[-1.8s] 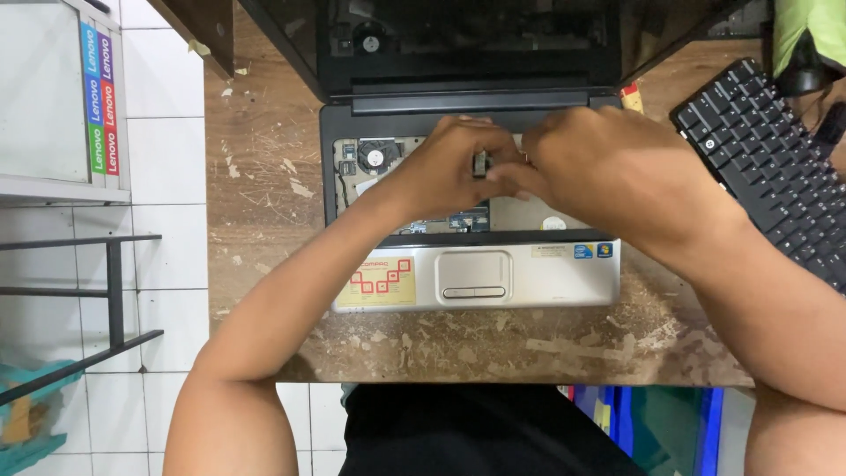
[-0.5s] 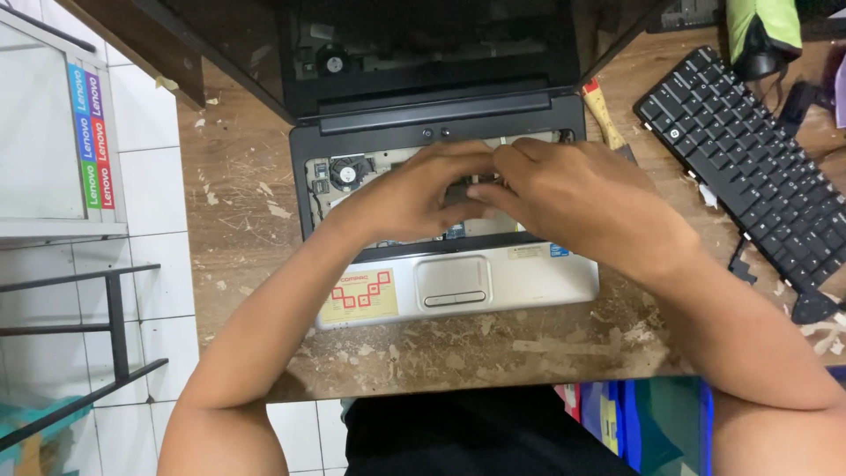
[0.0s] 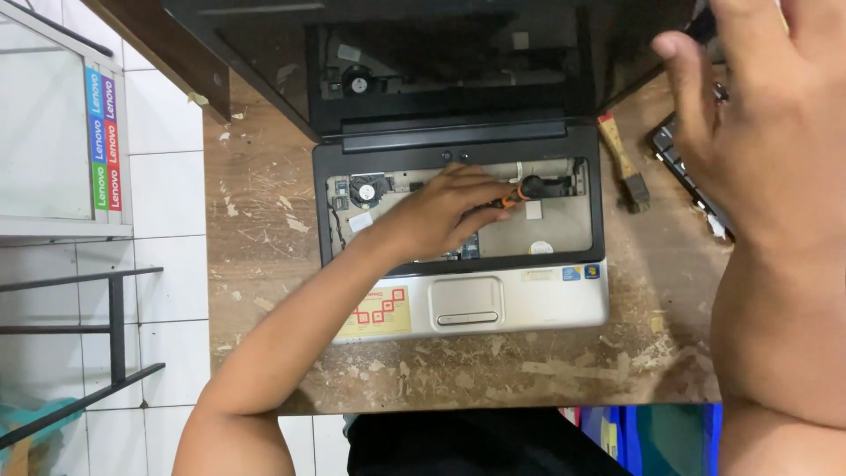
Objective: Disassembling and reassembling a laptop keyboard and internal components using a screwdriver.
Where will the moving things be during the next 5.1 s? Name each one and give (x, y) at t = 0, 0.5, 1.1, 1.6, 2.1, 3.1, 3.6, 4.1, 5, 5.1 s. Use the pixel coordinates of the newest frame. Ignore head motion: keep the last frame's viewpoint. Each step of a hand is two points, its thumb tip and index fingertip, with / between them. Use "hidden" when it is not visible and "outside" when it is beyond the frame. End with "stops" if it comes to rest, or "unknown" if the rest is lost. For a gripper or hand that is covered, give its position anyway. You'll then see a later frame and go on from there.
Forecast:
orange and black screwdriver: (516, 194) (508, 190) (506, 217) (493, 213) (492, 217) (466, 152) (464, 156) (356, 205) (257, 225) (258, 226)
black laptop screen lid: (452, 94) (453, 125) (463, 88) stops
black laptop keyboard: (687, 165) (687, 165) (687, 165) (687, 165) (687, 165) (745, 186) (824, 213) outside outside outside
long black speaker bar: (751, 280) (751, 280) (751, 280) (751, 280) (751, 280) (751, 280) (751, 280) (751, 280) (788, 206) (792, 206)
left hand: (503, 217)/(521, 198) (501, 212)/(516, 195) (500, 228)/(518, 207) (505, 231)/(492, 208) (504, 238)/(499, 218) (483, 178)/(489, 160) (479, 178)/(487, 162) (361, 221)/(354, 204) (267, 232)/(247, 228) (269, 231)/(250, 229)

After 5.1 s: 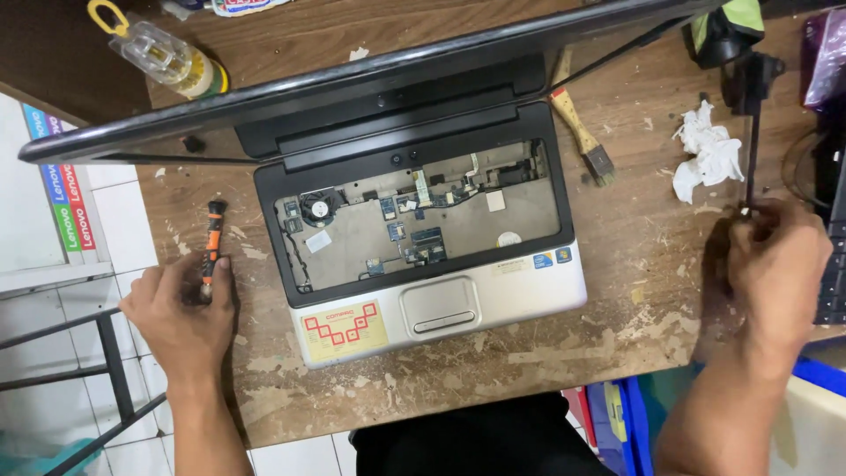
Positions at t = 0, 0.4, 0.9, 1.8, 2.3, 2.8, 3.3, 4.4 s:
long black speaker bar: (753, 156) (694, 208) (614, 279) (364, 216) (422, 272) (420, 294) (408, 326) (387, 223)
left hand: (224, 260)/(203, 260) (218, 259)/(197, 253) (243, 266)/(235, 265) (317, 243)/(301, 223) (320, 269)/(316, 224) (371, 280)/(402, 265) (432, 337)/(438, 297) (436, 361)/(446, 292)

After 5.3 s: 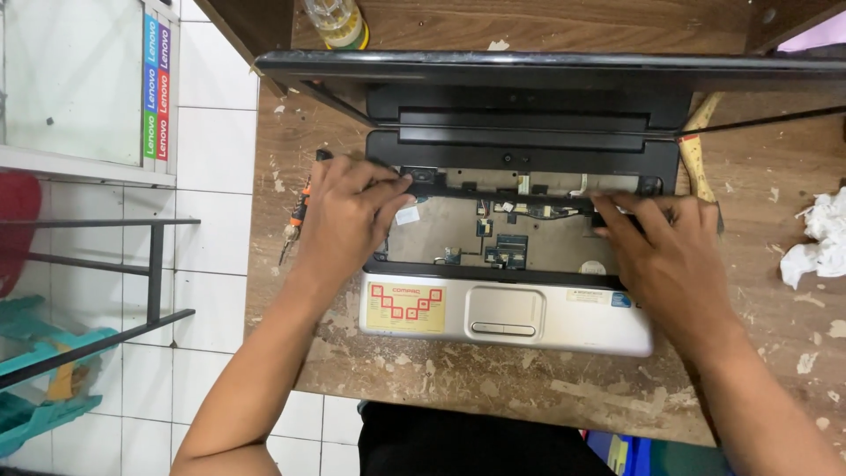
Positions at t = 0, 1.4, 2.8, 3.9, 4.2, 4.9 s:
left hand: (412, 199)/(409, 179) (405, 189)/(417, 174) (423, 189)/(353, 120) (412, 185)/(363, 106) (416, 194)/(401, 167) (411, 186)/(401, 177)
right hand: (600, 239)/(593, 199) (602, 215)/(600, 194) (602, 203)/(598, 190) (607, 215)/(594, 186) (601, 222)/(630, 172) (627, 228)/(629, 186)

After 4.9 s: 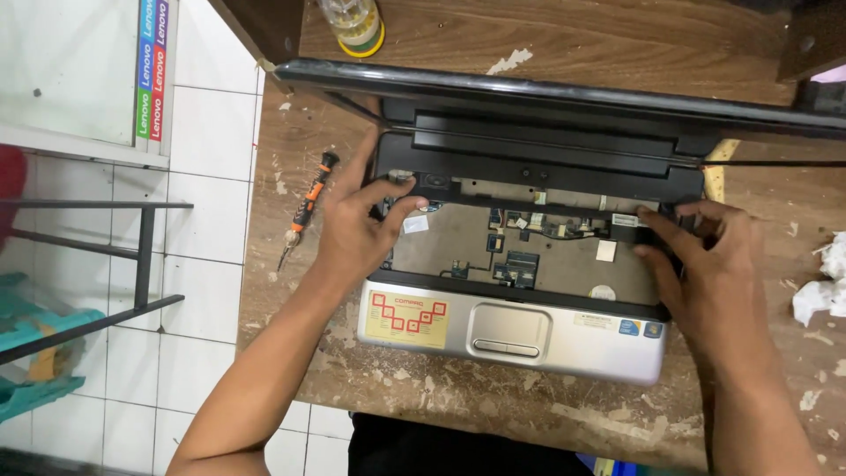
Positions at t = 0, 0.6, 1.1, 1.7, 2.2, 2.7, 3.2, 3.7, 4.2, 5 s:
left hand: (422, 199)/(412, 188) (425, 195)/(411, 187) (426, 194)/(408, 169) (426, 189)/(399, 173) (442, 199)/(435, 174) (439, 196)/(443, 182) (450, 215)/(442, 187) (438, 201)/(434, 192) (427, 200)/(429, 197) (417, 207)/(411, 214)
right hand: (641, 255)/(648, 213) (644, 249)/(649, 216) (635, 253)/(645, 218) (637, 249)/(645, 213) (641, 249)/(648, 211) (636, 270)/(655, 201) (629, 278)/(644, 238) (646, 267)/(658, 223) (647, 269)/(659, 226) (647, 282)/(657, 247)

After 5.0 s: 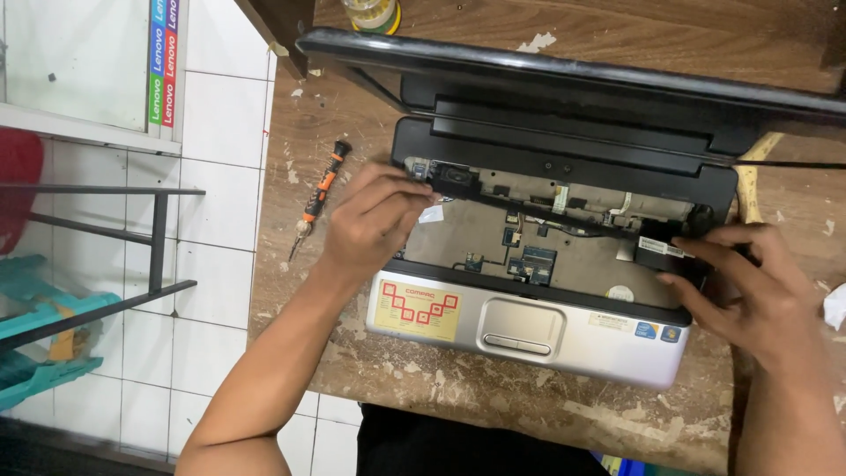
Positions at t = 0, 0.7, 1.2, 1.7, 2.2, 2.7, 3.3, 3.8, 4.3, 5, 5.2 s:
left hand: (434, 197)/(428, 204) (436, 192)/(422, 168) (445, 190)/(390, 104) (439, 182)/(405, 151) (446, 201)/(447, 171) (443, 196)/(440, 174) (449, 197)/(412, 164) (449, 200)/(420, 170) (446, 194)/(433, 167) (442, 203)/(431, 180) (439, 205)/(430, 181)
right hand: (670, 278)/(683, 242) (671, 275)/(701, 244) (675, 276)/(701, 236) (672, 267)/(690, 229) (670, 271)/(684, 224) (675, 274)/(684, 229) (669, 269)/(685, 224) (673, 267)/(692, 225) (671, 257)/(724, 202) (669, 276)/(709, 266) (662, 284)/(710, 267)

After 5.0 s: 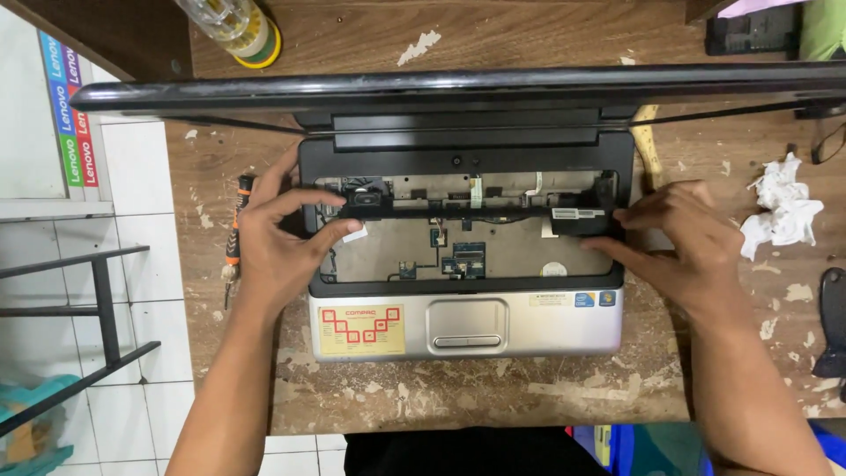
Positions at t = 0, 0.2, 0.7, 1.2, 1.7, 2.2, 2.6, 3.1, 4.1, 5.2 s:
long black speaker bar: (476, 213) (474, 216) (479, 212) (477, 211) (479, 216) (479, 206) (481, 204) (482, 197) (472, 201) (475, 200)
left hand: (359, 222)/(343, 202) (357, 224)/(342, 202) (358, 223)/(341, 202) (353, 223)/(337, 198) (339, 211)/(329, 210) (352, 218)/(326, 190) (353, 206)/(303, 156) (373, 211)/(347, 169) (359, 207)/(338, 187) (363, 209)/(348, 187)
right hand: (593, 247)/(624, 230) (588, 256)/(625, 231) (593, 242)/(622, 199) (591, 251)/(592, 204) (601, 247)/(605, 210) (595, 237)/(607, 197) (596, 228)/(611, 188) (597, 228)/(606, 186) (587, 243)/(592, 197) (584, 236)/(590, 193)

